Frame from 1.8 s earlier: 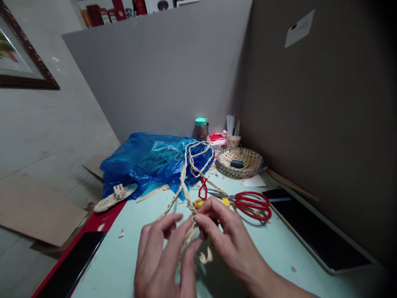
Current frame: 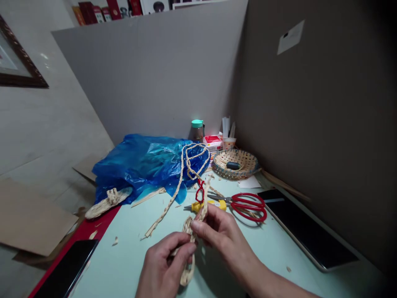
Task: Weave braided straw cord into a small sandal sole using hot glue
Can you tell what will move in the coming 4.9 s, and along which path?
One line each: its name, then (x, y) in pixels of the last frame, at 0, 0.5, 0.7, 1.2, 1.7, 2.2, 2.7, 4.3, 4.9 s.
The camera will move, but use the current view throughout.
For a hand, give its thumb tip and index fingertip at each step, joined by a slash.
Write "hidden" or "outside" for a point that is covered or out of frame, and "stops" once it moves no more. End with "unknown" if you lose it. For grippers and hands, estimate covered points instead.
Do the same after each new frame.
oval woven straw sole: (188, 248) (191, 232) (189, 228) (183, 240) stops
short braided straw cord: (203, 207) (211, 201) (206, 198) (182, 180) (188, 175) (211, 182) (216, 190) (215, 189) (217, 176)
red-handled scissors: (238, 204) (238, 204) (238, 204) (233, 202) (253, 191) (233, 226) (230, 233) (257, 199) (249, 202)
left hand: (198, 239)/(197, 251) (196, 231)/(199, 254) (189, 222)/(190, 240) (174, 196)/(173, 211) (183, 191)/(188, 200) (204, 196)/(206, 209) (212, 208)/(213, 226) (178, 224)/(182, 222) (215, 181)/(215, 185)
right hand: (193, 220)/(197, 228) (198, 206)/(205, 217) (206, 189)/(206, 204) (246, 206)/(243, 205) (256, 208)/(244, 183) (236, 252)/(223, 223) (236, 236)/(224, 240) (260, 201)/(265, 205) (257, 205)/(256, 207)

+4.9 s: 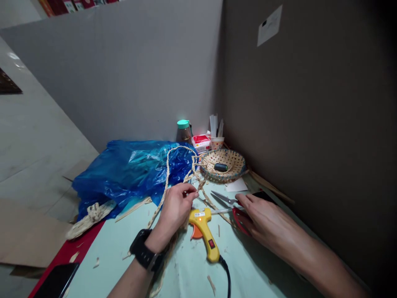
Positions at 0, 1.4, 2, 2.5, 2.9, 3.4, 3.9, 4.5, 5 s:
short braided straw cord: (198, 186) (147, 241) (152, 254) (140, 268) (133, 275) (131, 276) (155, 265) (144, 264) outside
left hand: (198, 191)/(198, 196) (154, 237)/(153, 213) (155, 253)/(163, 238) (165, 254)/(164, 259) (164, 254)/(162, 263) (162, 258)/(163, 269) (161, 263)/(171, 256) (125, 255)/(136, 251) (156, 267)/(158, 273)
right hand: (241, 212)/(241, 214) (165, 239)/(166, 248) (166, 237)/(163, 250) (157, 253)/(160, 253) (163, 256)/(156, 251) (160, 269)/(157, 272) (163, 258)/(163, 265) (178, 243)/(182, 250) (161, 275)/(167, 288)

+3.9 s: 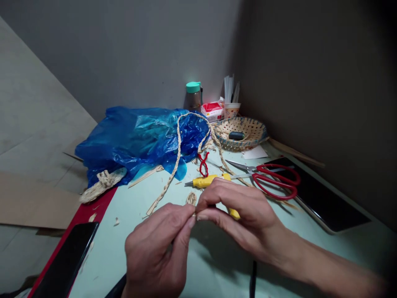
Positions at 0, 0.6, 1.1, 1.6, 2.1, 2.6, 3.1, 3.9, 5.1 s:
oval woven straw sole: (191, 201) (191, 201) (191, 201) (187, 215) (180, 212) (178, 212) (188, 218) (189, 212) (190, 219)
short braided straw cord: (195, 216) (185, 213) (173, 262) (175, 251) (179, 257) (170, 253) (176, 253) (178, 233) (174, 241)
left hand: (193, 217)/(207, 209) (153, 209)/(164, 205) (178, 224)/(180, 229) (181, 220)/(179, 222) (180, 217)/(175, 211) (182, 218)/(177, 219) (184, 222)/(191, 218) (182, 229)/(190, 218) (181, 228)/(192, 214)
right hand: (200, 211)/(201, 217) (223, 193)/(228, 200) (191, 228)/(198, 239) (190, 227)/(199, 232) (194, 224)/(202, 237) (192, 230)/(193, 236) (192, 223)/(192, 234) (195, 226)/(187, 231) (195, 208)/(188, 192)

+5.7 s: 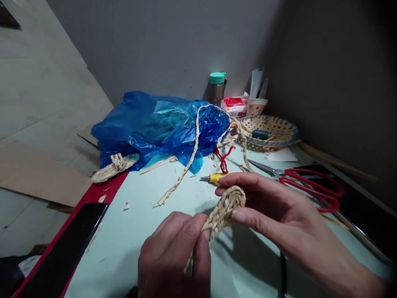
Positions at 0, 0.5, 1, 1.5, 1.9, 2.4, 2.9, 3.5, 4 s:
oval woven straw sole: (220, 215) (222, 199) (210, 203) (201, 197) stops
short braided straw cord: (198, 244) (200, 241) (198, 256) (161, 212) (168, 167) (164, 220) (212, 289) (220, 246) (225, 249)
left hand: (197, 228)/(209, 219) (199, 223)/(213, 216) (201, 210)/(203, 202) (215, 224)/(214, 221) (230, 219)/(223, 219) (222, 216)/(208, 209) (216, 226)/(233, 251) (239, 214)/(238, 235) unknown
right hand: (226, 207)/(220, 185) (235, 231)/(209, 217) (239, 235)/(215, 226) (222, 227)/(231, 231) (232, 222)/(240, 236) (245, 226)/(240, 239) (249, 233)/(234, 245) (231, 209)/(227, 199) (226, 209)/(223, 220)

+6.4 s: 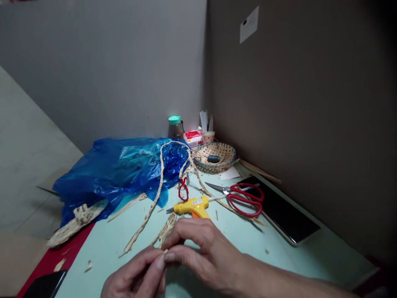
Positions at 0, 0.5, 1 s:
short braided straw cord: (164, 253) (165, 261) hidden
right hand: (163, 253)/(168, 261) (175, 266)/(176, 272) (200, 206)/(209, 214)

